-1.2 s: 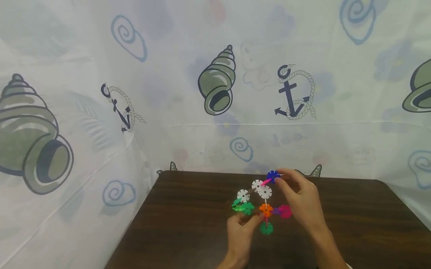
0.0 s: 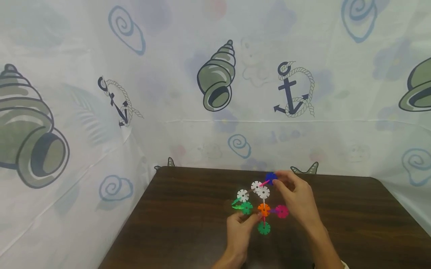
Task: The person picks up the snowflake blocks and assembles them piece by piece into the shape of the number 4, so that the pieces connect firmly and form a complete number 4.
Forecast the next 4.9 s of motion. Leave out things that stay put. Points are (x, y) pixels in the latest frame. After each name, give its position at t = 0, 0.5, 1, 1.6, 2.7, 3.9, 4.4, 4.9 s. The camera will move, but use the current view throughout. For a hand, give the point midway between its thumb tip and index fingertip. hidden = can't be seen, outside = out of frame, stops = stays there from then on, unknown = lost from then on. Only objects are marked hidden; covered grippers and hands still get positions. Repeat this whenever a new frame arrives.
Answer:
colorful snowflake block assembly: (261, 204) (261, 206) (261, 208) (260, 210) (258, 213) (256, 217) stops
left hand: (256, 213) (257, 215) (256, 217) (255, 219) (254, 222) (251, 226) stops
right hand: (268, 177) (268, 180) (268, 182) (267, 186) (266, 191) (263, 197) (262, 198) (262, 200)

